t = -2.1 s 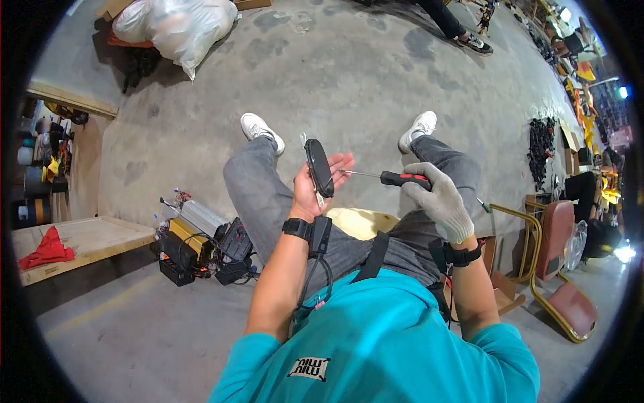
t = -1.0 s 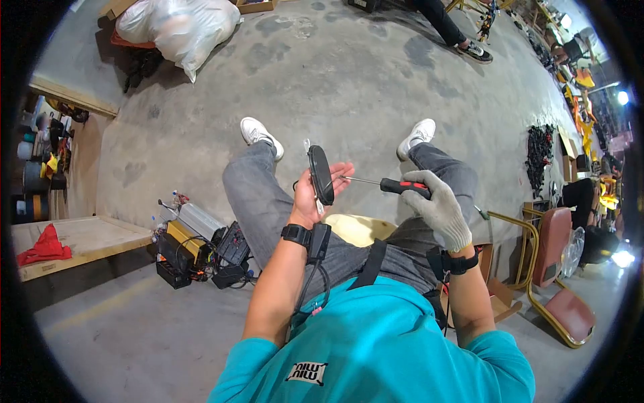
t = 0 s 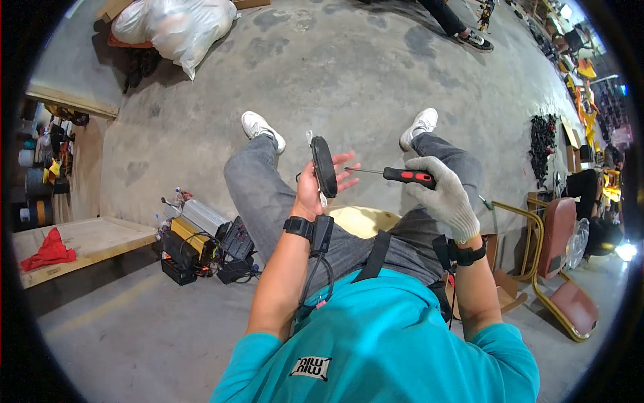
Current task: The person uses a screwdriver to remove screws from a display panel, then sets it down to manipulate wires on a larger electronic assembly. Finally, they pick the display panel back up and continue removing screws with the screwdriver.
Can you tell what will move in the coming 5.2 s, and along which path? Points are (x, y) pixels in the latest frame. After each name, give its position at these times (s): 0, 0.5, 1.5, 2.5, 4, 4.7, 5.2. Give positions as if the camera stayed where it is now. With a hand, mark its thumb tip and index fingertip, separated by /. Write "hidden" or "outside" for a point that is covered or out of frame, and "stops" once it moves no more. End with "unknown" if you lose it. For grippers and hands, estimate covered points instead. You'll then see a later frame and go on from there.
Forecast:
black display panel with metal bracket: (323, 167) (321, 167) (326, 166) (328, 161) (336, 164) stops
left hand: (317, 155)/(348, 155) (313, 155)/(339, 147) (312, 154)/(340, 160) (316, 155)/(341, 157) (328, 159)/(345, 165) (334, 162)/(349, 170) (333, 162)/(349, 164)

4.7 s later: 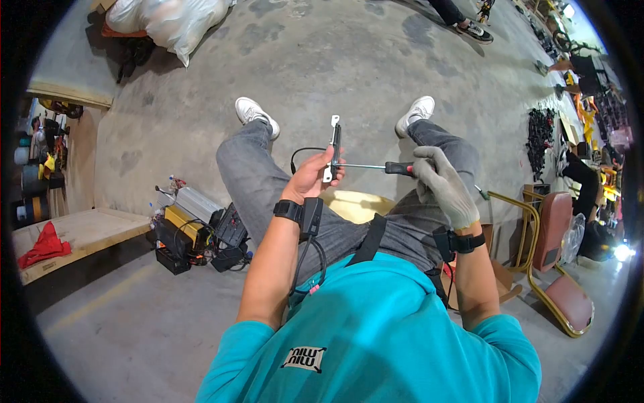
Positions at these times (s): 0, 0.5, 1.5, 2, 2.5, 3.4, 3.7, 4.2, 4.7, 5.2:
red and black screwdriver: (395, 168) (399, 170) (398, 169) (397, 167) (395, 171) (416, 150) (403, 135) (383, 133) (364, 136) (342, 139)
black display panel with metal bracket: (333, 150) (333, 149) (331, 149) (331, 148) (326, 146) (328, 139) (229, 135) (215, 258) (267, 280) hidden
left hand: (329, 145)/(343, 154) (328, 145)/(344, 148) (327, 146)/(341, 148) (326, 146)/(341, 147) (327, 145)/(332, 150) (313, 139)/(334, 139) (214, 150)/(237, 133) (217, 257)/(221, 254) (270, 280)/(276, 280) (331, 284)/(333, 283)
right hand: (418, 169)/(416, 159) (421, 171)/(420, 157) (418, 169)/(418, 157) (417, 171)/(415, 161) (418, 164)/(412, 170) (432, 145)/(418, 150) (418, 130)/(402, 134) (390, 124)/(381, 134) (367, 127)/(363, 137) (343, 129)/(344, 138)

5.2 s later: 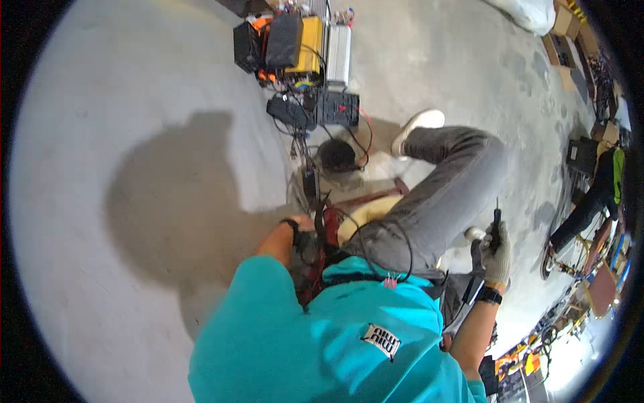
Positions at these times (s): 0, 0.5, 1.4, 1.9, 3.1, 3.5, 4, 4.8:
red and black screwdriver: (496, 223) (499, 188) (404, 36) (395, 27) (391, 32) (464, 84) (537, 247) (531, 280)
black display panel with metal bracket: hidden (251, 16) (251, 16) (260, 15) (241, 16) outside (547, 232) (514, 275)
left hand: (313, 229)/(312, 228) (283, 116)/(281, 121) (235, 12)/(231, 16) (254, 15)/(252, 17) (227, 16)/(226, 16) outside (545, 221)/(544, 222) (522, 253)/(506, 264)
right hand: (505, 223)/(496, 223) (504, 192)/(498, 195) (405, 35)/(407, 38) (400, 27)/(401, 29) (393, 39)/(393, 42) (466, 79)/(461, 89) (536, 245)/(529, 230) (523, 284)/(527, 270)

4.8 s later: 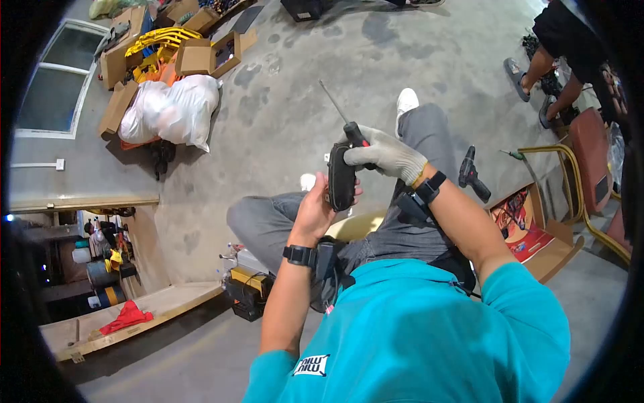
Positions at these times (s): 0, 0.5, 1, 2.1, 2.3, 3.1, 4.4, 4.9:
red and black screwdriver: (352, 132) (326, 131) (366, 131) (358, 157) (371, 157) (370, 143) (366, 149) (365, 149)
black display panel with metal bracket: (341, 176) (325, 170) (321, 160) (320, 184) (323, 182) stops
left hand: (317, 171)/(350, 171) (308, 163)/(334, 161) (310, 160)/(331, 158) (304, 175)/(318, 170) (307, 171)/(318, 161) (306, 167)/(313, 156) stops
right hand: (348, 157)/(341, 146) (324, 149)/(321, 144) (359, 141)/(363, 140) (367, 161)/(372, 151) (379, 154)/(383, 150) (385, 142)/(384, 134) (378, 146)/(378, 140) (379, 146)/(378, 142)

